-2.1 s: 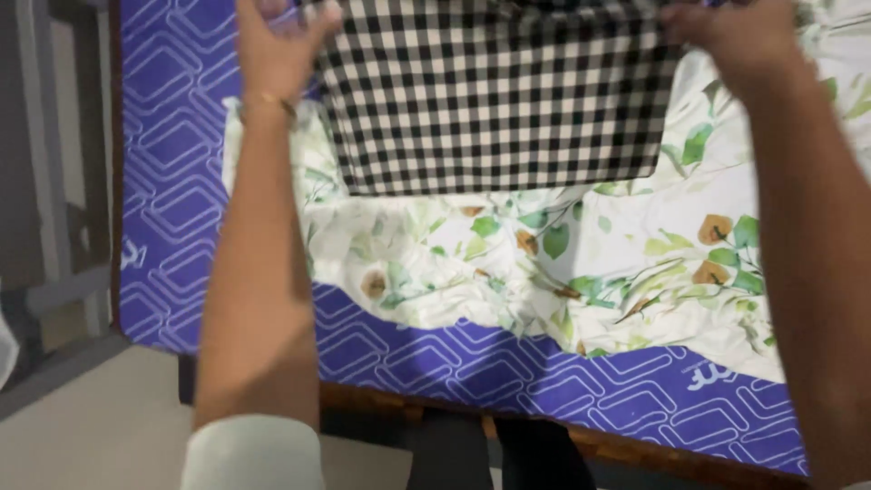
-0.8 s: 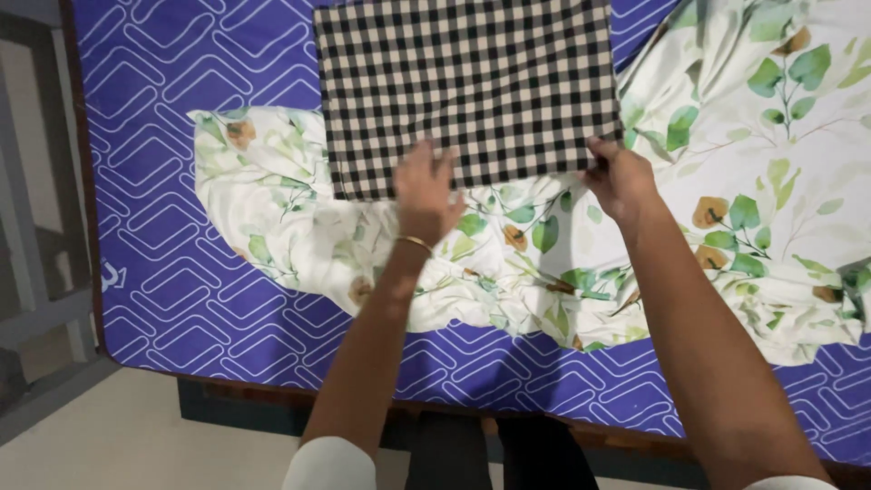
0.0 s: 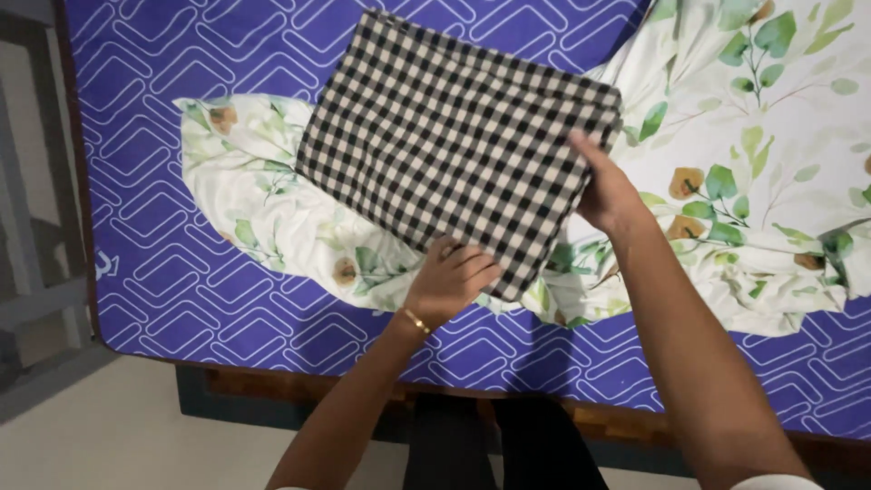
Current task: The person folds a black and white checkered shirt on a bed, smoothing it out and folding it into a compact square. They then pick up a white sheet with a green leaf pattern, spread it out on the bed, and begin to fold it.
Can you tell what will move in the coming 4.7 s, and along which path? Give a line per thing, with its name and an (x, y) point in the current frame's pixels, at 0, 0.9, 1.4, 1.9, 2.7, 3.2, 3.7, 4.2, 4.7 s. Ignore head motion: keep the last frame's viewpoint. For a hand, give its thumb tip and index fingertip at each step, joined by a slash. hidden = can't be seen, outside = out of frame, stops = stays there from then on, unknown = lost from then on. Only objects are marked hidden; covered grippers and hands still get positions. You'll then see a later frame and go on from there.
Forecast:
black and white checkered cloth: (460, 152) (456, 150) (462, 141) (462, 141) (474, 128) (465, 136) (467, 135) (464, 155) (450, 165)
left hand: (481, 271)/(500, 263) (482, 240)/(466, 224) (460, 178)/(506, 164) (340, 121)/(363, 93) (378, 125)/(343, 105) (455, 196)/(442, 209) (503, 229)/(476, 235) (496, 256)/(498, 248) (459, 282)/(446, 278)
right hand: (577, 128)/(569, 145) (575, 171)/(600, 154) (549, 235)/(530, 228) (582, 187)/(574, 165) (602, 141)/(609, 135) (558, 163)/(572, 167) (564, 163)/(574, 159) (589, 143)/(587, 140) (591, 162)/(603, 146)

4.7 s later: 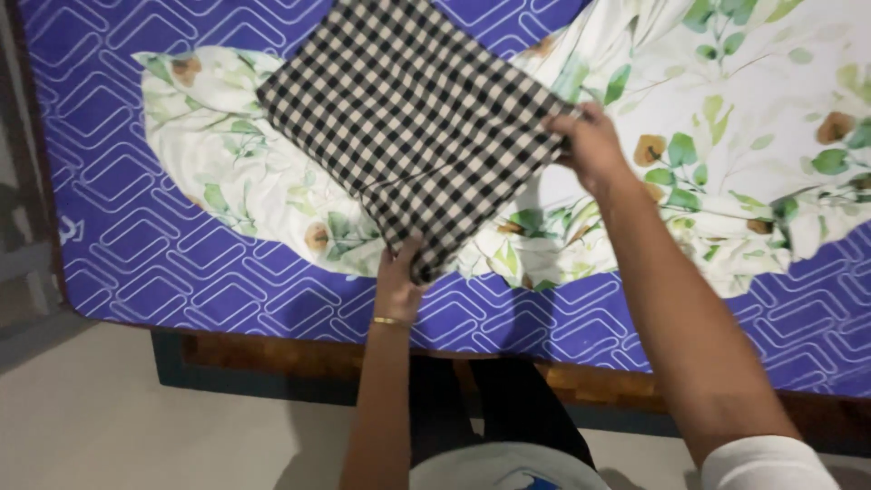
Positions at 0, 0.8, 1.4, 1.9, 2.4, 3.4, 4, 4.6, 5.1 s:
black and white checkered cloth: (415, 125) outside outside outside outside hidden outside outside hidden
left hand: (423, 239)/(412, 237) (293, 249)/(283, 222) (613, 348)/(610, 305) outside/(864, 385) outside outside outside outside outside
right hand: (551, 124)/(563, 110) (660, 248)/(658, 232) outside outside outside outside outside outside outside

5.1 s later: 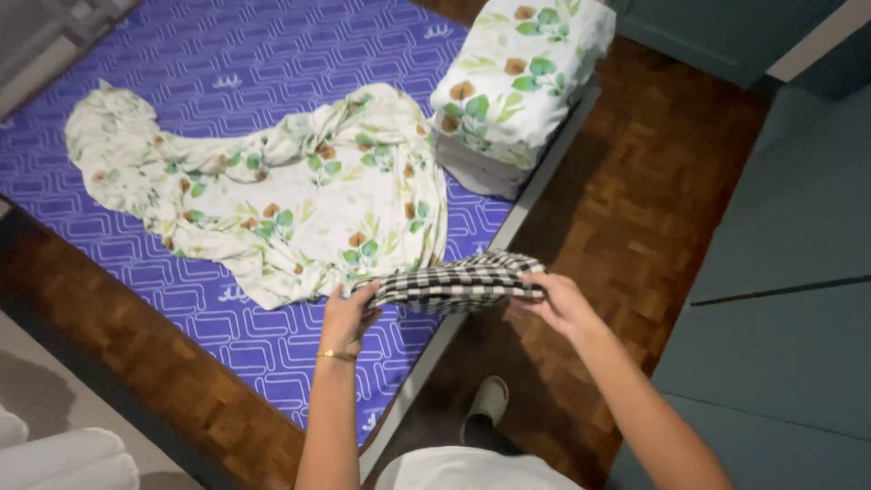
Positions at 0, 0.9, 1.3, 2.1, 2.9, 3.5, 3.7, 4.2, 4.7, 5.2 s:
black and white checkered cloth: (456, 284) (501, 35) outside (514, 77) (509, 91) (518, 62) stops
left hand: (374, 285)/(343, 286) outside outside (440, 74)/(442, 84) (445, 123)/(445, 133) (467, 127)/(467, 131) (462, 138)/(460, 139) (438, 159)/(429, 157) (418, 205)/(403, 199) (345, 256)/(332, 244)
right hand: (523, 278)/(530, 280) outside outside (557, 92)/(563, 95) (529, 139)/(536, 140) (545, 137)/(567, 139) (532, 136)/(533, 129) (479, 155)/(473, 153) (461, 174)/(454, 172) (374, 247)/(370, 240)

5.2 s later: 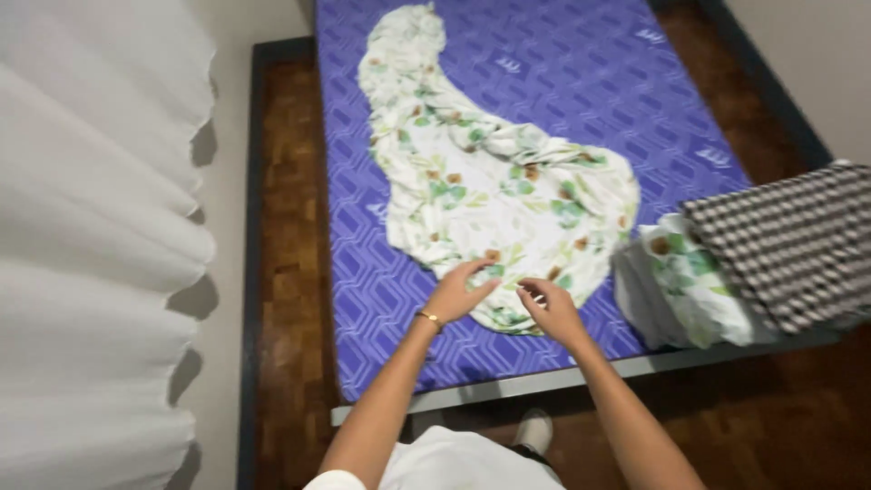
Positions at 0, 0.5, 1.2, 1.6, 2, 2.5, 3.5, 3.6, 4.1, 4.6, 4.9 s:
left hand: (498, 284)/(494, 264) (476, 272)/(476, 257) (403, 244)/(407, 230) (327, 239)/(337, 227) (319, 240)/(331, 227) (315, 176)/(327, 168) (324, 58)/(335, 54) (331, 50)/(342, 46) (351, 17)/(361, 16) (375, 18)/(382, 22) (385, 32)/(390, 37)
right hand: (522, 296)/(522, 286) (491, 286)/(491, 275) (418, 268)/(418, 257) (337, 264)/(342, 254) (327, 264)/(333, 253) (330, 193)/(336, 185) (333, 69)/(342, 63) (337, 60)/(347, 55) (358, 27)/(366, 26) (381, 26)/(389, 29) (392, 44)/(399, 51)

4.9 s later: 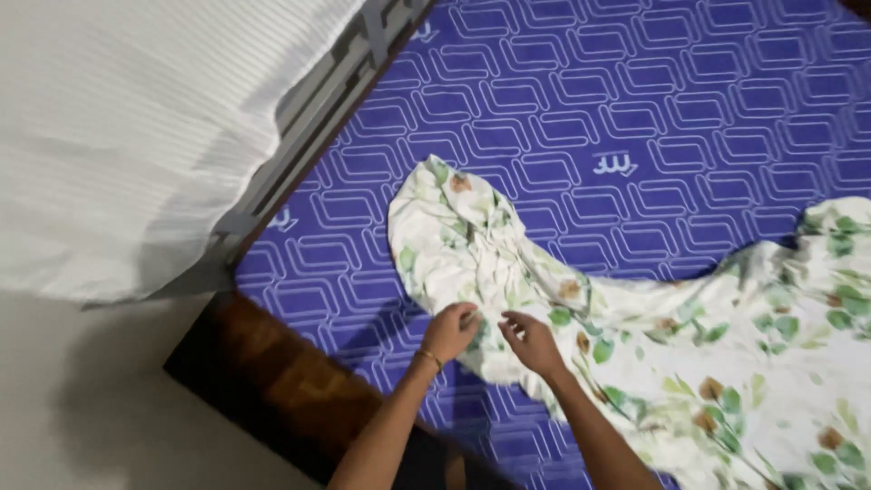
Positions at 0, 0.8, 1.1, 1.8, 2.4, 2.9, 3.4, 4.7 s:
white leaf-patterned sheet: (667, 354) (576, 341) (572, 312) (564, 301) (558, 297) (544, 284) (535, 269) (516, 272)
left hand: (476, 322)/(475, 310) (449, 240)/(447, 243) (406, 249)/(399, 244) (372, 277)/(370, 277) (368, 293)/(367, 289) (321, 270)/(316, 263) (306, 285)/(297, 272) (278, 300)/(279, 308)
right hand: (504, 328)/(504, 315) (542, 258)/(552, 254) (598, 201)/(607, 208) (517, 240)/(514, 233) (511, 187)/(551, 164) (497, 163)/(509, 156) (410, 250)/(406, 230) (340, 237)/(341, 222)

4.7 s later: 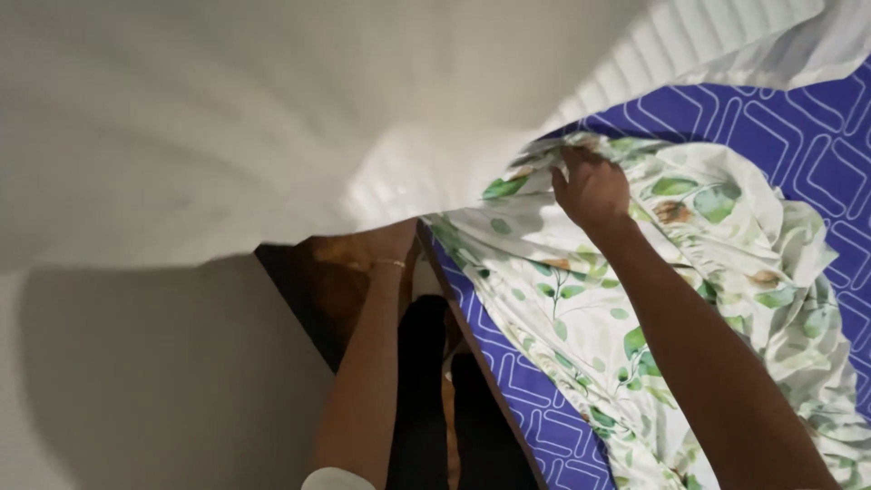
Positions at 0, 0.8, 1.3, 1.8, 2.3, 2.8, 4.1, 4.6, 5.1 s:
white leaf-patterned sheet: (660, 299) (655, 316) (611, 356) (601, 375) (606, 394) (598, 387) (582, 379) (588, 353) (591, 329)
purple patterned mattress: (803, 163) (803, 163) (844, 190) outside outside outside outside outside outside
left hand: (417, 201)/(409, 209) (443, 219)/(429, 200) (473, 246)/(461, 229) (495, 295)/(485, 285) (494, 308)/(476, 298) (478, 296)/(467, 285) (485, 272)/(444, 217) (486, 272)/(448, 229) (478, 271)/(442, 228)
right hand: (554, 176)/(562, 153) (535, 185)/(539, 170) (493, 205)/(468, 172) (477, 171)/(480, 155) (480, 166)/(515, 162) (467, 177)/(504, 168) (453, 179)/(477, 170) (566, 114)/(569, 95) (616, 102)/(620, 93)

